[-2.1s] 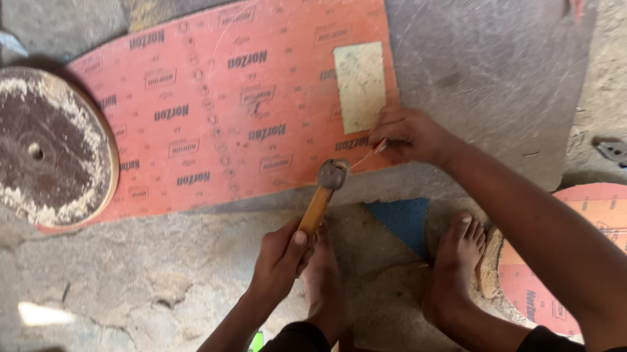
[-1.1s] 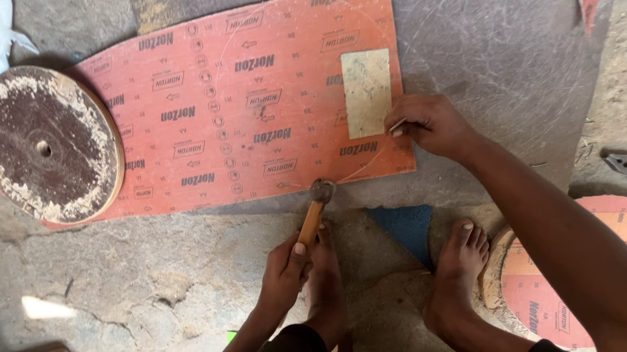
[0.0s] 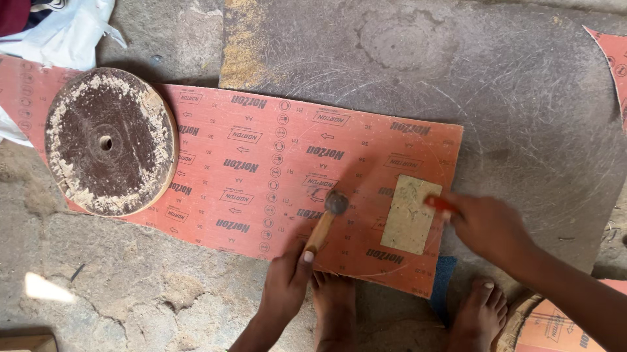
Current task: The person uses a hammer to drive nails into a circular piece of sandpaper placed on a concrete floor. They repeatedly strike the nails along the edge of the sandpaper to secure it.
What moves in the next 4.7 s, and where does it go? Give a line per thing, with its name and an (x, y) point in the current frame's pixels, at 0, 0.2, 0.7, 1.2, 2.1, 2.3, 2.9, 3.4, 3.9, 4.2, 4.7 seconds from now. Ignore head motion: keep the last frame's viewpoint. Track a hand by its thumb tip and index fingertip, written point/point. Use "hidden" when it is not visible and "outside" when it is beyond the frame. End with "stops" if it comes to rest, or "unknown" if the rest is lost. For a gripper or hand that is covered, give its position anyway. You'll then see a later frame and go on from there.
wooden-handled hammer: (320, 232) (325, 235) (319, 239) (319, 245) (321, 243) (320, 243) (324, 218) (324, 166) (314, 220) stops
small orange cutting blade: (440, 204) (437, 171) (373, 100) (368, 105) (368, 105) (365, 104) (361, 111) (360, 128) (375, 103) (363, 108) (362, 105)
left hand: (309, 250)/(315, 249) (312, 251)/(318, 229) (309, 253)/(316, 250) (308, 257)/(314, 260) (310, 256)/(314, 255) (310, 255)/(316, 249) (316, 225)/(323, 239) (317, 176)/(328, 192) (306, 234)/(313, 225) (305, 234)/(314, 228) (308, 236)/(315, 235)
right hand: (446, 214)/(440, 208) (434, 178)/(437, 169) (366, 111)/(364, 106) (362, 112)/(361, 108) (360, 112)/(358, 109) (359, 112)/(358, 109) (358, 113)/(357, 114) (364, 113)/(360, 114) (366, 112)/(369, 111) (357, 116)/(360, 114) (351, 114)/(358, 113)

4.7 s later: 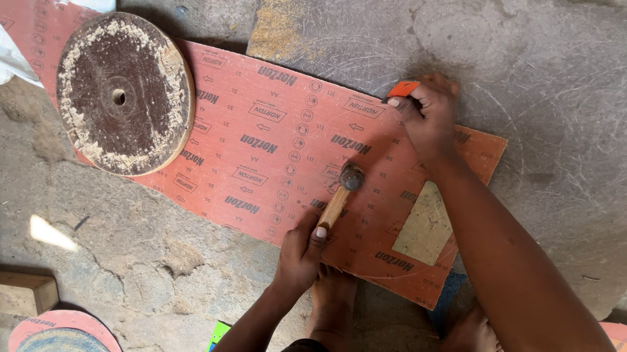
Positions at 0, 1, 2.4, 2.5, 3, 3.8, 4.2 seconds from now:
wooden-handled hammer: (334, 207) (356, 163) (333, 185) (334, 179) (363, 147) (335, 190) (331, 177)
small orange cutting blade: (402, 90) (395, 92) (383, 96) (379, 96) (378, 96) (376, 94) (368, 101)
left hand: (324, 221)/(328, 220) (336, 190)/(338, 203) (324, 200)/(332, 192) (325, 194)/(337, 198) (345, 163)/(357, 168) (324, 204)/(328, 189) (324, 193)/(337, 203)
right hand: (388, 98)/(395, 99) (392, 100)/(391, 95) (383, 99)/(377, 99) (384, 102)/(375, 100) (384, 106)/(378, 102) (373, 100)/(372, 97) (375, 103)/(365, 101)

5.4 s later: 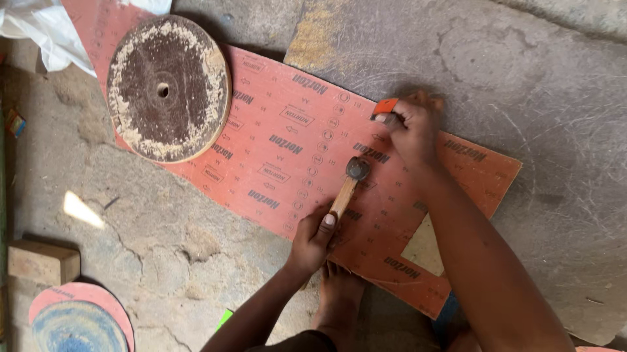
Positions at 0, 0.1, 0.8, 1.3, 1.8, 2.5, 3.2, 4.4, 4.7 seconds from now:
wooden-handled hammer: (342, 199) (340, 206) (252, 253) (328, 198) (343, 203) (350, 270) (343, 211) (346, 208) (349, 213)
small orange cutting blade: (385, 108) (380, 118) (374, 125) (373, 107) (379, 111) (391, 100) (402, 89) (359, 100) (404, 69)
left hand: (330, 217)/(341, 205) (332, 217)/(342, 209) (342, 196)/(349, 206) (321, 207)/(330, 205) (331, 221)/(339, 208) (340, 208)/(349, 198) (334, 227)/(335, 211) (338, 227)/(340, 217) (339, 227)/(341, 215)
right hand: (376, 118)/(377, 119) (374, 119)/(376, 119) (378, 125)/(375, 124) (372, 116)/(371, 111) (375, 120)/(371, 118) (372, 121)/(373, 116) (392, 102)/(392, 102) (378, 109)/(381, 109) (396, 93)/(395, 88)

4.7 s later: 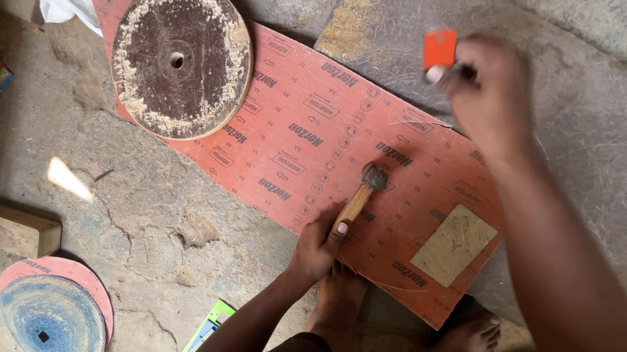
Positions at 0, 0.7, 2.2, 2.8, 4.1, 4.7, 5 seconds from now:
wooden-handled hammer: (356, 204) (354, 202) (362, 189) (347, 204) (341, 197) (328, 171) (344, 212)
small orange cutting blade: (439, 54) (391, 109) hidden (379, 106) (375, 115) (375, 109) (374, 107)
left hand: (346, 219)/(346, 206) (345, 219)/(347, 208) (352, 198)/(361, 194) (335, 219)/(336, 198) (328, 212)/(333, 234) (312, 190)/(327, 215) (334, 228)/(342, 216)
right hand: (426, 80)/(426, 75) (389, 117)/(388, 113) (387, 121)/(382, 113) (376, 115)/(378, 104) (375, 115)/(376, 119) (379, 119)/(376, 115) (369, 122)/(370, 117)

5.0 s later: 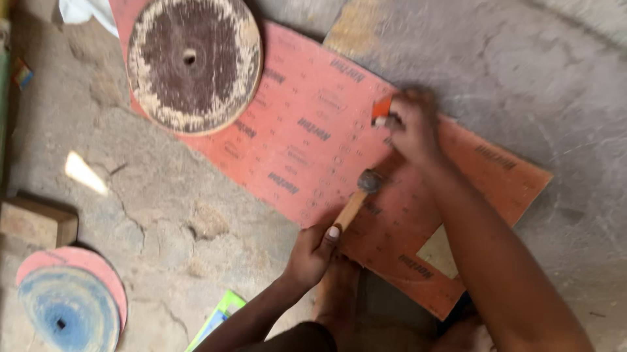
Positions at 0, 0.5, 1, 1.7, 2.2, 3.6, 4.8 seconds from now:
wooden-handled hammer: (350, 210) (357, 214) (351, 190) (336, 215) (336, 212) (338, 228) (334, 227)
small orange cutting blade: (381, 109) (374, 119) (371, 119) (368, 117) (361, 128) (358, 129) (356, 135)
left hand: (339, 225)/(347, 215) (342, 229)/(349, 221) (306, 217)/(322, 215) (325, 228)/(329, 252) (324, 228)/(335, 237) (325, 241)/(324, 259) (318, 248)/(321, 254)
right hand: (375, 123)/(377, 118) (371, 124)/(372, 119) (371, 125)/(367, 126) (361, 125)/(363, 121) (359, 131)/(360, 133) (356, 135)/(357, 129) (362, 133)/(354, 135)

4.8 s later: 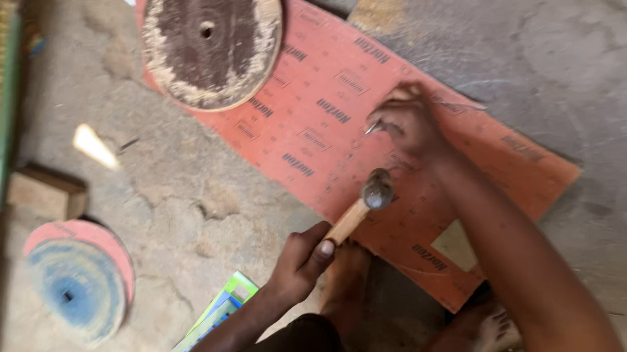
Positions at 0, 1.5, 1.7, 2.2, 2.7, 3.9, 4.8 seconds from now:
wooden-handled hammer: (350, 221) (329, 214) (335, 215) (332, 213) (306, 295) (308, 211) (318, 204)
small orange cutting blade: (373, 126) (398, 95) (382, 122) (371, 125) (375, 131) (374, 133) (370, 119)
left hand: (332, 241)/(334, 247) (318, 229)/(328, 250) (324, 230)/(328, 249) (321, 232)/(327, 252) (280, 301)/(307, 273) (300, 212)/(313, 232) (301, 222)/(315, 238)
right hand: (381, 124)/(372, 126) (395, 100)/(395, 96) (379, 122)/(379, 119) (374, 126)/(373, 128) (374, 134)/(371, 132) (377, 127)/(375, 129) (386, 107)/(380, 110)

